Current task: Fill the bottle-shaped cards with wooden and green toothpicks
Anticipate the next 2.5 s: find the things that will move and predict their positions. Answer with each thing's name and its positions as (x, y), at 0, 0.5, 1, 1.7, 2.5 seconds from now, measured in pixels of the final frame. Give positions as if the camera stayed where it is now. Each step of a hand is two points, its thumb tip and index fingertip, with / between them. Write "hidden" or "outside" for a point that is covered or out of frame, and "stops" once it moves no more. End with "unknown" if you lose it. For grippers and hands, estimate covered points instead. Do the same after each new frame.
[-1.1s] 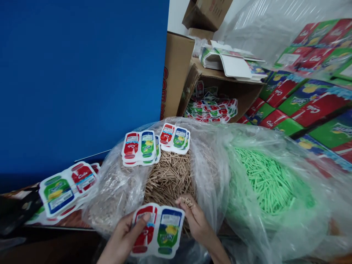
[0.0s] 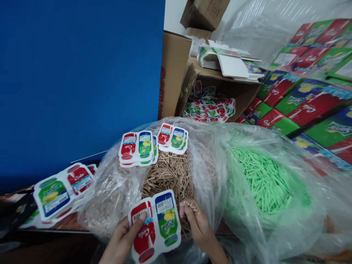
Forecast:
cola and sprite bottle-shaped card: (155, 226) (157, 230) (161, 246) (163, 251) (159, 234)
bunch of wooden toothpicks: (190, 205) (193, 204) (191, 201) (177, 210) hidden
left hand: (151, 215)/(150, 223) (155, 214)/(152, 222) (162, 226)/(157, 234) (161, 230)/(157, 242) (157, 218)/(157, 237)
right hand: (187, 206)/(181, 211) (190, 206)/(185, 213) (189, 194)/(182, 196) (170, 215)/(161, 214) (166, 234)/(154, 220)

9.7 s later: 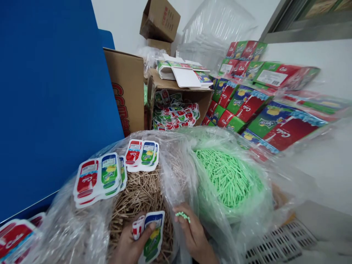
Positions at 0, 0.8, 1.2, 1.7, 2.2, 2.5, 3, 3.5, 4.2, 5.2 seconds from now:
cola and sprite bottle-shaped card: (149, 234) (155, 231) (157, 230) (163, 224) (164, 230) (167, 229) (160, 239) (154, 237) (122, 237) (95, 178)
bunch of green toothpicks: (183, 216) (190, 220) (193, 220) (195, 211) (179, 210) (183, 209) (177, 211) hidden hidden hidden
left hand: (155, 222)/(154, 225) (161, 219)/(159, 225) (163, 219)/(162, 222) (167, 225)/(164, 234) (163, 227)/(172, 221) (161, 229)/(172, 224) (167, 232)/(167, 226) (162, 230)/(158, 231) (110, 240)/(115, 231) (137, 147)/(132, 145)
right hand: (182, 218)/(173, 211) (188, 222)/(180, 215) (190, 222)/(181, 215) (194, 206)/(185, 206) (178, 203)/(169, 205) (179, 203)/(171, 205) (174, 215)/(164, 208) (172, 226)/(161, 218) (133, 231)/(133, 224) (139, 214)/(132, 213)

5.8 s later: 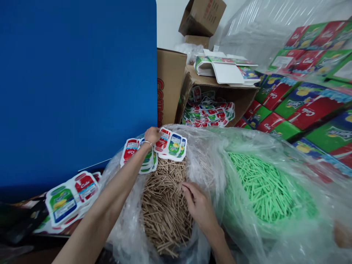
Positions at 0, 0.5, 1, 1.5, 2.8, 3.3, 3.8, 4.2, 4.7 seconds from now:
cola and sprite bottle-shaped card: (168, 142) (177, 149) (141, 197) (130, 202) (174, 197) (176, 200) (165, 222) (180, 244) (181, 245)
bunch of wooden toothpicks: hidden hidden hidden hidden hidden hidden (175, 188) (171, 194) (170, 196)
left hand: (163, 132)/(160, 131) (165, 135)/(162, 143) (135, 188)/(134, 191) (121, 197)/(122, 197) (167, 184)/(168, 189) (173, 185)/(172, 191) (161, 202)/(163, 208) (175, 229)/(177, 233) (174, 229)/(172, 240)
right hand: (186, 188)/(180, 184) (193, 172)/(198, 160) (170, 203)/(165, 205) (170, 220)/(166, 213) (165, 218)/(161, 216) unknown

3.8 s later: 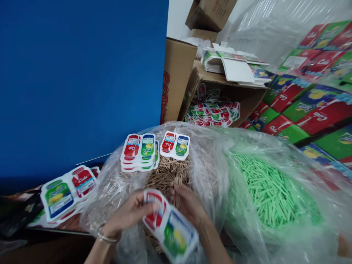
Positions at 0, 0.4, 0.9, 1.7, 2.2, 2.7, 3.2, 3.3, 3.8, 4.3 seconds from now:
cola and sprite bottle-shaped card: (168, 224) (180, 246) (182, 246) (161, 223) (163, 222) (162, 221) (170, 235) (171, 236) (167, 232) (170, 222)
bunch of wooden toothpicks: (178, 188) (173, 194) (173, 196) (192, 202) (195, 204) (195, 201) (188, 194) (185, 193) (182, 196) (173, 206)
left hand: (164, 202)/(165, 208) (176, 229)/(178, 234) (175, 230)/(173, 241) (159, 208)/(157, 216) (160, 204)/(158, 212) (159, 204)/(155, 215) (174, 217)/(165, 225) (175, 219)/(167, 226) (170, 218)/(165, 220) (163, 207)/(174, 210)
right hand: (175, 183)/(171, 186) (170, 192)/(166, 192) (170, 197)/(165, 191) (187, 202)/(179, 200) (190, 204)/(182, 202) (190, 202)/(183, 200) (186, 186)/(180, 190) (180, 186)/(175, 191) (176, 198)/(168, 201) (173, 218)/(177, 186)

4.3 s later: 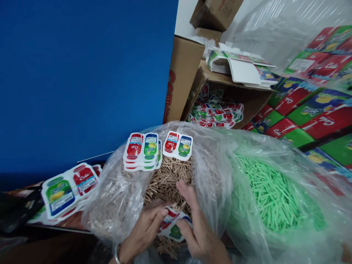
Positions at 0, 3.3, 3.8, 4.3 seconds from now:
bunch of green toothpicks: hidden hidden (321, 196) (243, 203)
right hand: (177, 220)/(183, 188) (302, 203)/(293, 198) (316, 195)/(307, 191) (249, 192)/(239, 187)

